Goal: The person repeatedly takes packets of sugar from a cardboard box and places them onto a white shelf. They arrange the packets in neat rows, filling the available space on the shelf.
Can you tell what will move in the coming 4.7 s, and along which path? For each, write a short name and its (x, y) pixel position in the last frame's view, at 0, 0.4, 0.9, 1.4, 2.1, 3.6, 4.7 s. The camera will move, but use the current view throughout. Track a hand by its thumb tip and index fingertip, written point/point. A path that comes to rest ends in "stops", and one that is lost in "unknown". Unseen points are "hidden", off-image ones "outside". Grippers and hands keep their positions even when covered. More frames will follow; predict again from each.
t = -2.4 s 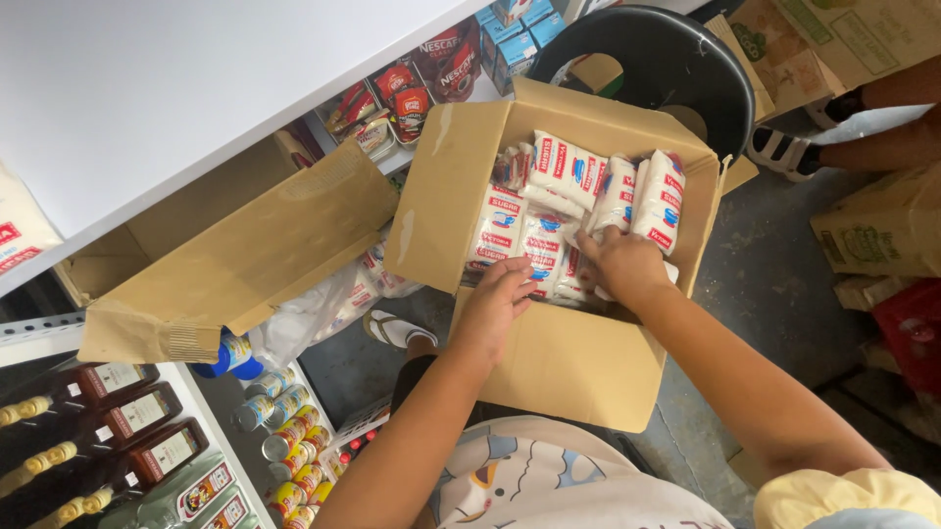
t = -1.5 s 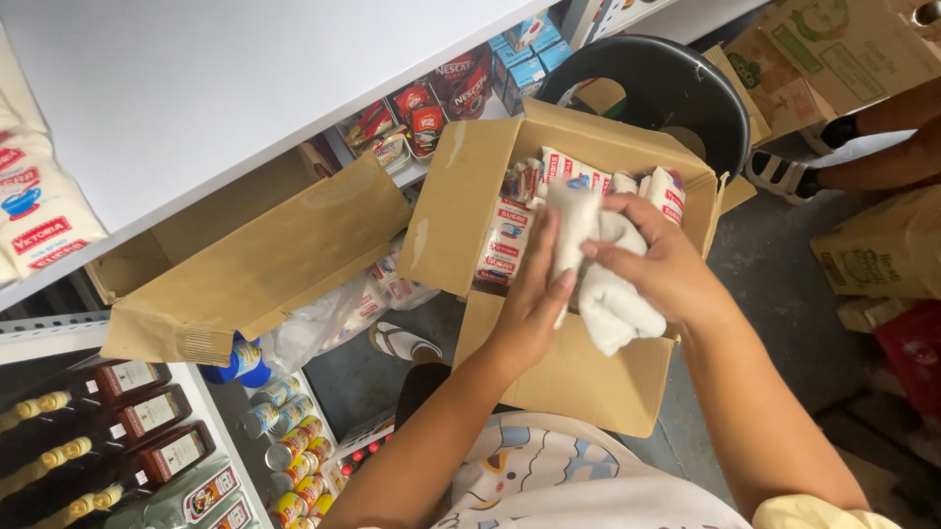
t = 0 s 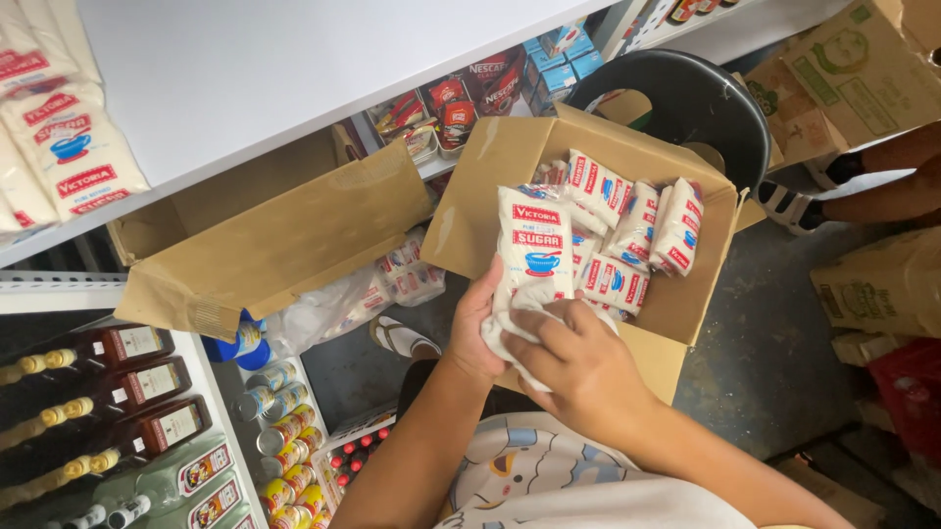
white wiping cloth: (526, 335) (590, 317) (610, 334) (618, 229) (533, 344) (581, 298) (581, 298)
Victoria sugar packet: (534, 262) (567, 243) (554, 276) (540, 285) (532, 273) (463, 287) (199, 239)
left hand: (492, 257)/(544, 250) (578, 291)/(549, 216) (507, 255)/(525, 237) (503, 263)/(540, 255) (503, 251)/(536, 238) (474, 312)/(443, 250) (151, 346)/(150, 309)
right hand: (528, 374)/(504, 333) (592, 256)/(580, 228) (597, 267)/(563, 248) (622, 216)/(620, 198) (529, 368)/(518, 336) (487, 250)/(464, 248) (153, 215)/(145, 199)

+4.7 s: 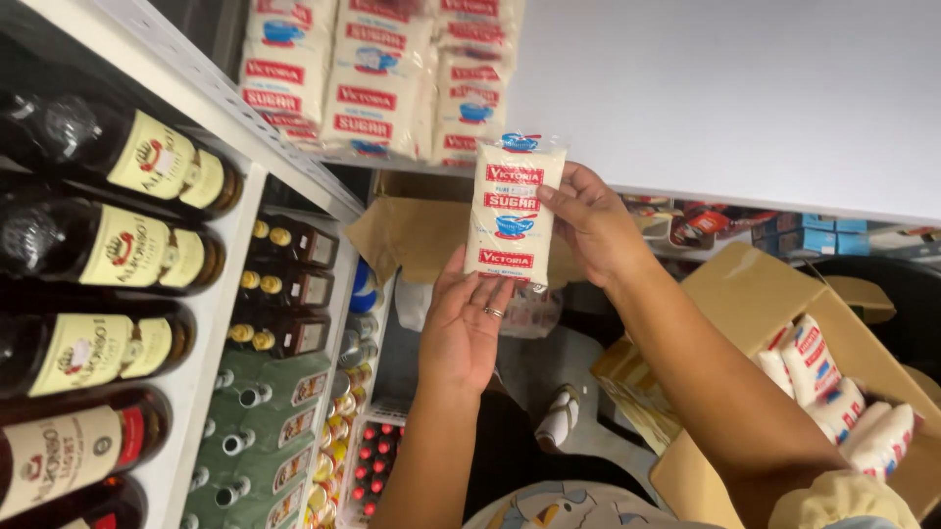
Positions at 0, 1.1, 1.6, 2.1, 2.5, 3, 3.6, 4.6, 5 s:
white wiping cloth: (878, 478) (878, 478) (878, 478) (878, 478) (878, 478) (822, 447) outside outside outside
Victoria sugar packet: (515, 210) (475, 128) (477, 128) (446, 94) stops
Victoria sugar packet: (882, 444) (882, 444) (882, 444) (882, 444) (882, 444) (882, 444) (898, 423) (877, 443) (788, 395)
left hand: (470, 280)/(467, 247) (363, 188)/(429, 162) (359, 186)/(432, 167) (453, 224)/(500, 205) (635, 306)/(668, 308) (736, 351)/(752, 361) (732, 352)/(745, 359) (822, 412)/(818, 395) (771, 379)/(805, 378)
right hand: (544, 188)/(535, 170) (498, 91)/(510, 83) (502, 119)/(511, 92) (645, 251)/(625, 241) (813, 408)/(797, 395) (730, 428)/(790, 432) (855, 433)/outside outside (797, 486)/(821, 430)

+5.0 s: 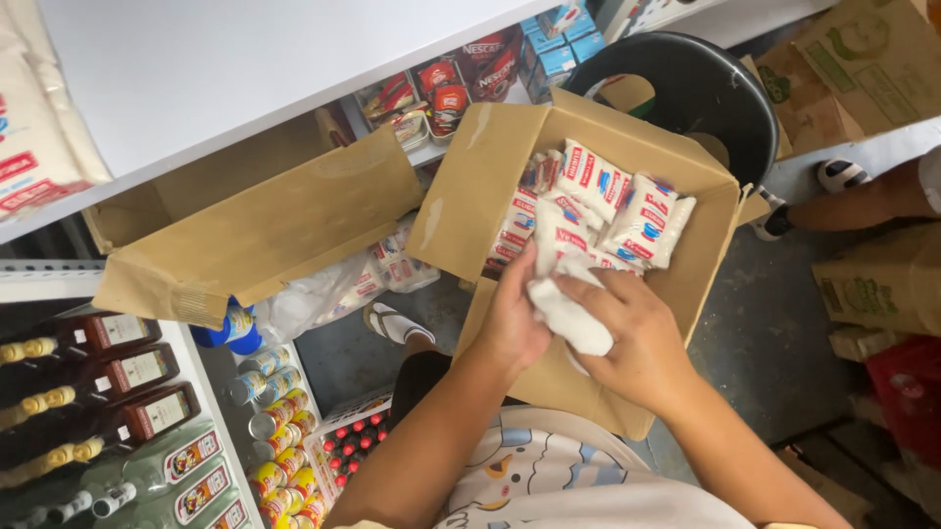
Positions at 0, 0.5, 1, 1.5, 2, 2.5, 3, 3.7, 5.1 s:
white wiping cloth: (570, 312) (490, 250) (454, 350) (535, 319) (541, 300) (521, 280) (421, 252) (511, 353) (566, 317)
Victoria sugar packet: (559, 250) (521, 295) (490, 259) (466, 250) (487, 256) (451, 298) (471, 301) (453, 286) (388, 289)
left hand: (524, 248)/(560, 226) (452, 264)/(498, 241) (398, 264)/(472, 235) (393, 257)/(447, 215) (513, 310)/(456, 242) (405, 283)/(456, 264) (417, 272)/(469, 255) (398, 268)/(456, 247) (401, 314)/(342, 275)
right hand: (573, 341)/(562, 280) (488, 281)/(485, 233) (451, 390)/(442, 335) (519, 337)/(519, 304) (512, 290)/(501, 244) (495, 290)/(493, 248) (451, 280)/(422, 236) (518, 348)/(498, 330) (390, 265)/(378, 243)

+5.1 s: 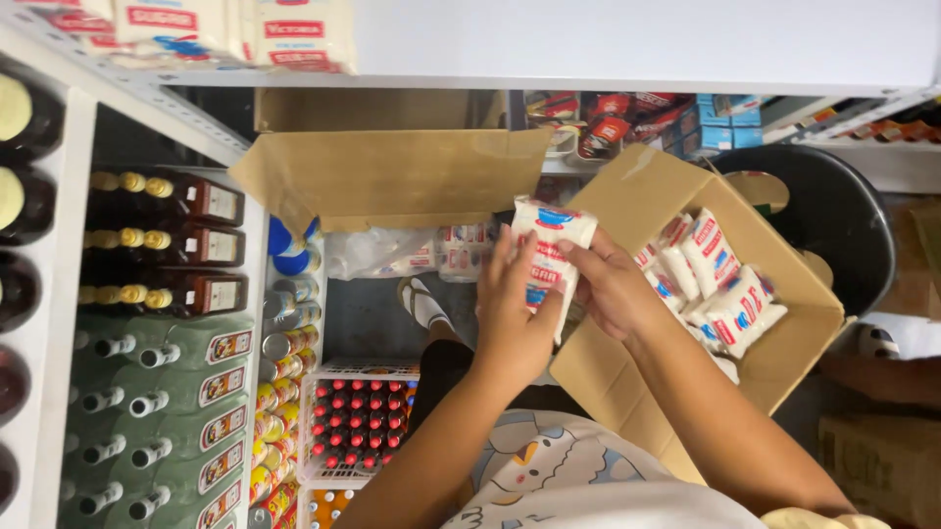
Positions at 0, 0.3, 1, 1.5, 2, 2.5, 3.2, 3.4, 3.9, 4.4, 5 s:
white wiping cloth: (723, 369) (723, 369) (723, 369) (723, 369) (723, 369) (723, 369) (723, 369) (706, 331) (699, 317) (689, 270) (747, 295)
Victoria sugar packet: (547, 264) (480, 223) (318, 48) (302, 8) (307, 3) outside stops
left hand: (558, 291)/(526, 236) (452, 261)/(440, 232) (291, 145)/(288, 135) (255, 101)/(267, 86) (249, 93)/(267, 84) (234, 113)/(270, 87) (542, 238)/(565, 235) (591, 259)/(609, 259) (638, 262)/(641, 266) (637, 263)/(640, 259) (656, 263)/(663, 246)
right hand: (564, 245)/(551, 222) (506, 194)/(488, 176) (338, 0)/outside outside outside outside (708, 300)/(710, 300) (684, 330)/(702, 315) (664, 347)/(686, 320) (640, 303)/(661, 259) (689, 307)/(699, 276)

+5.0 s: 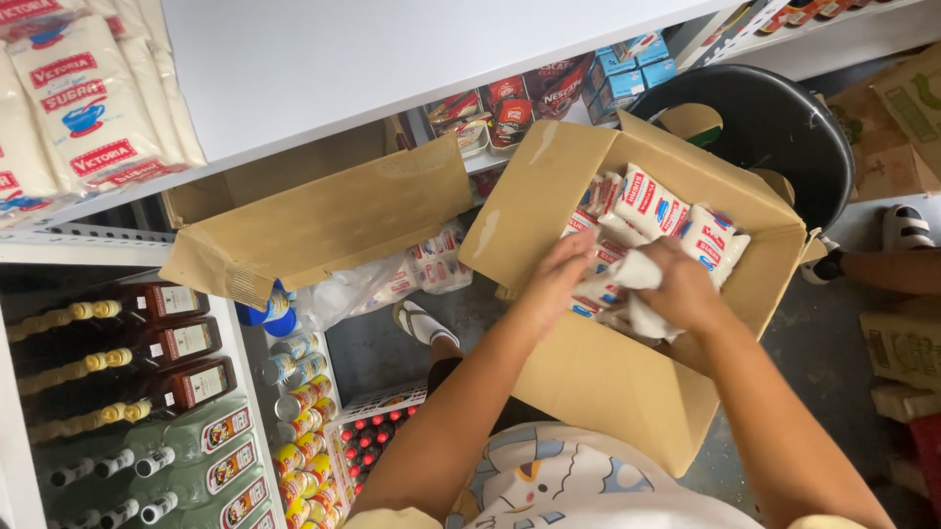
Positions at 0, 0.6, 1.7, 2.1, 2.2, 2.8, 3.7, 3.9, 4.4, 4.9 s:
white wiping cloth: (641, 291) (677, 283) (585, 297) (557, 323) (547, 338) (580, 385) (627, 306) (539, 273) (516, 350) (590, 358)
Victoria sugar packet: (607, 272) (603, 300) (563, 298) (560, 275) (554, 278) (579, 279) (531, 294) (553, 308) (531, 280) (515, 272)
left hand: (585, 255)/(591, 233) (589, 264)/(628, 274) (520, 265)/(581, 259) (508, 262)/(585, 254) (499, 260)/(578, 245) (552, 275)/(543, 223) (500, 276)/(536, 265) (510, 274)/(561, 269) (486, 261)/(540, 252) (465, 255)/(515, 235)
right hand: (634, 289)/(634, 254) (647, 273)/(671, 210) (574, 326)/(578, 249) (556, 366)/(534, 315) (552, 387)/(525, 342) (575, 330)/(573, 259) (621, 283)/(616, 253) (554, 280)/(546, 237) (529, 376)/(499, 336) (611, 360)/(594, 332)

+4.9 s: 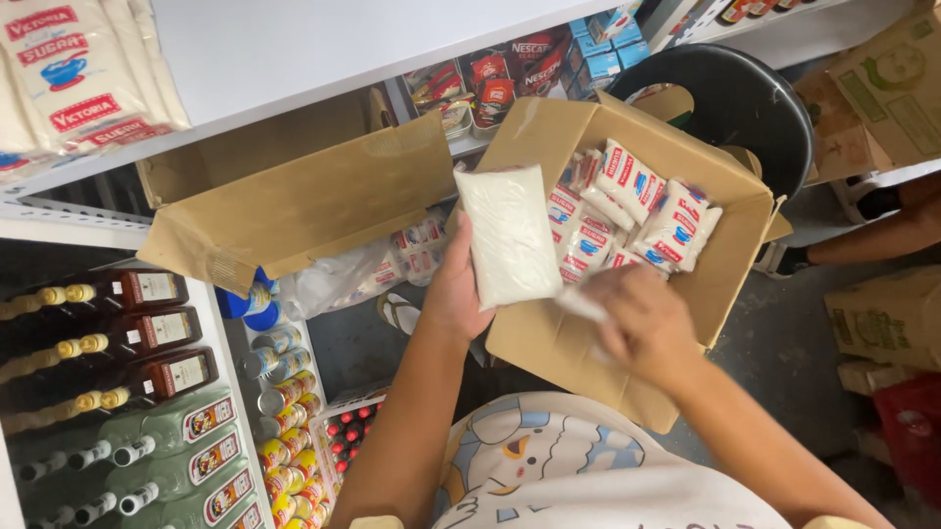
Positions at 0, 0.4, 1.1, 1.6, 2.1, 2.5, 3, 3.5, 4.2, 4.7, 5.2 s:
white wiping cloth: (585, 309) (635, 279) (619, 249) (619, 249) (619, 249) (619, 249) (619, 249) (619, 249) (619, 249) (619, 249) (670, 249)
Victoria sugar packet: (509, 237) (507, 249) (488, 248) (427, 233) (246, 133) (175, 89) (195, 93) (208, 102) (128, 90) stops
left hand: (460, 217)/(508, 199) (457, 234)/(502, 216) (497, 262)/(474, 214) (401, 280)/(349, 245) (169, 233)/(170, 218) (79, 191)/(86, 178) (95, 175)/(114, 183) (97, 180)/(112, 188) (262, 219)/(273, 215) (481, 259)/(490, 251) (523, 261)/(529, 254)
right hand: (604, 317)/(587, 289) (641, 298)/(631, 264) (571, 237)/(559, 233) (417, 209)/(403, 207) (164, 91)/(164, 61) (67, 30)/outside (81, 14)/outside (101, 30)/outside (348, 144)/(334, 142) (657, 251)/(661, 243) (653, 287)/(667, 263)

